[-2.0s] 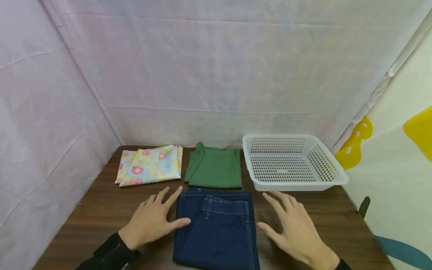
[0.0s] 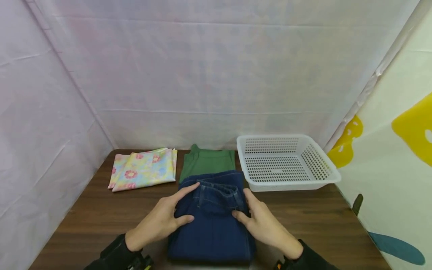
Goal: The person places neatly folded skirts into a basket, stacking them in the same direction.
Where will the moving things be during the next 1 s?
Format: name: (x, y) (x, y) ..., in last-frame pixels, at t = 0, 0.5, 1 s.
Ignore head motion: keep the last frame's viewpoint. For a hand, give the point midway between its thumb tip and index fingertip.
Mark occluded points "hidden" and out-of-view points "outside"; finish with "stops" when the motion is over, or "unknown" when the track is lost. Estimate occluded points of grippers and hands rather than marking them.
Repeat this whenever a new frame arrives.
folded blue denim skirt: (212, 218) (217, 190) (231, 165)
left hand: (194, 201) (197, 182) (211, 158)
right hand: (231, 202) (235, 174) (248, 148)

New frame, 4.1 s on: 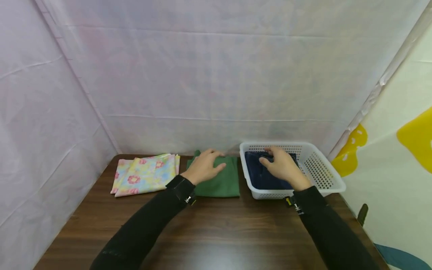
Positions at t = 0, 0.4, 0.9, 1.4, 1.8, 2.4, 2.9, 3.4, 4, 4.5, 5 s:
folded green skirt: (215, 178) (215, 178) (215, 178) (212, 176) (212, 177) (213, 191) (215, 204) (218, 213) (220, 217) stops
left hand: (224, 161) (210, 167) (196, 176) (197, 182) (197, 186) (196, 201) (197, 214) (199, 219) (200, 217) (200, 213) (204, 211)
right hand: (260, 154) (240, 160) (219, 168) (212, 185) (216, 189) (219, 197) (223, 210) (229, 218) (235, 217) (239, 212) (237, 212)

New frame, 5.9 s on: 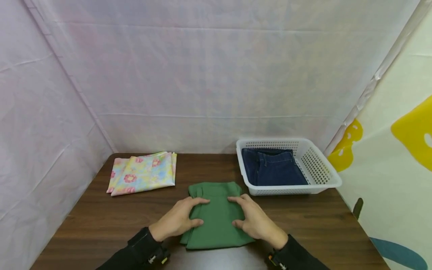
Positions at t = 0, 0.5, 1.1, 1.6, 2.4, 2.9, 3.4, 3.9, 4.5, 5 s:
folded green skirt: (217, 215) (212, 208) (215, 184) (236, 163) (261, 160) (272, 162) (270, 165) stops
left hand: (205, 211) (201, 205) (202, 182) (223, 165) (249, 162) (262, 166) (256, 171) (247, 171) (227, 171) (204, 171)
right hand: (228, 209) (226, 201) (229, 177) (249, 154) (275, 147) (286, 149) (278, 162) (268, 161) (254, 166) (240, 170)

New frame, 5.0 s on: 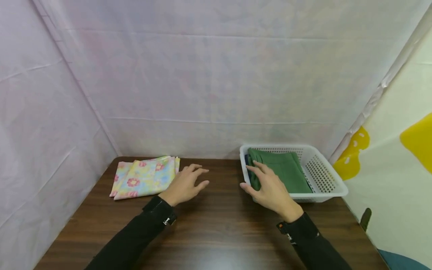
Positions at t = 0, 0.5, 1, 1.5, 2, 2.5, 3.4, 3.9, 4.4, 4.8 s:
folded pastel floral skirt: (146, 177) (146, 177) (146, 177) (146, 176) (151, 179) (165, 186) (187, 200) (201, 210) stops
left hand: (207, 176) (185, 173) (164, 171) (147, 177) (152, 182) (164, 189) (182, 205) (192, 213) (189, 205) (186, 201)
right hand: (243, 176) (228, 178) (211, 183) (196, 186) (186, 190) (184, 199) (208, 211) (223, 217) (229, 214) (226, 204)

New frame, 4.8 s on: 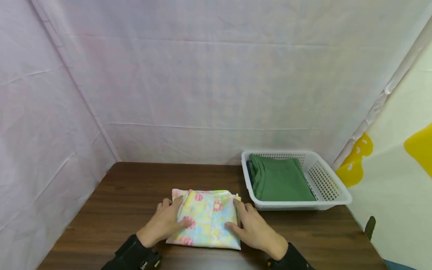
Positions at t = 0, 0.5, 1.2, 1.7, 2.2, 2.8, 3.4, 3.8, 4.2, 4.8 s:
folded pastel floral skirt: (205, 218) (207, 219) (208, 219) (208, 219) (207, 213) (208, 205) (210, 195) (213, 191) (219, 187) (233, 179)
left hand: (186, 208) (193, 209) (198, 217) (195, 215) (194, 207) (193, 200) (194, 191) (197, 187) (202, 183) (215, 175)
right hand: (228, 211) (225, 209) (220, 218) (220, 217) (223, 211) (224, 201) (227, 192) (231, 187) (237, 183) (251, 174)

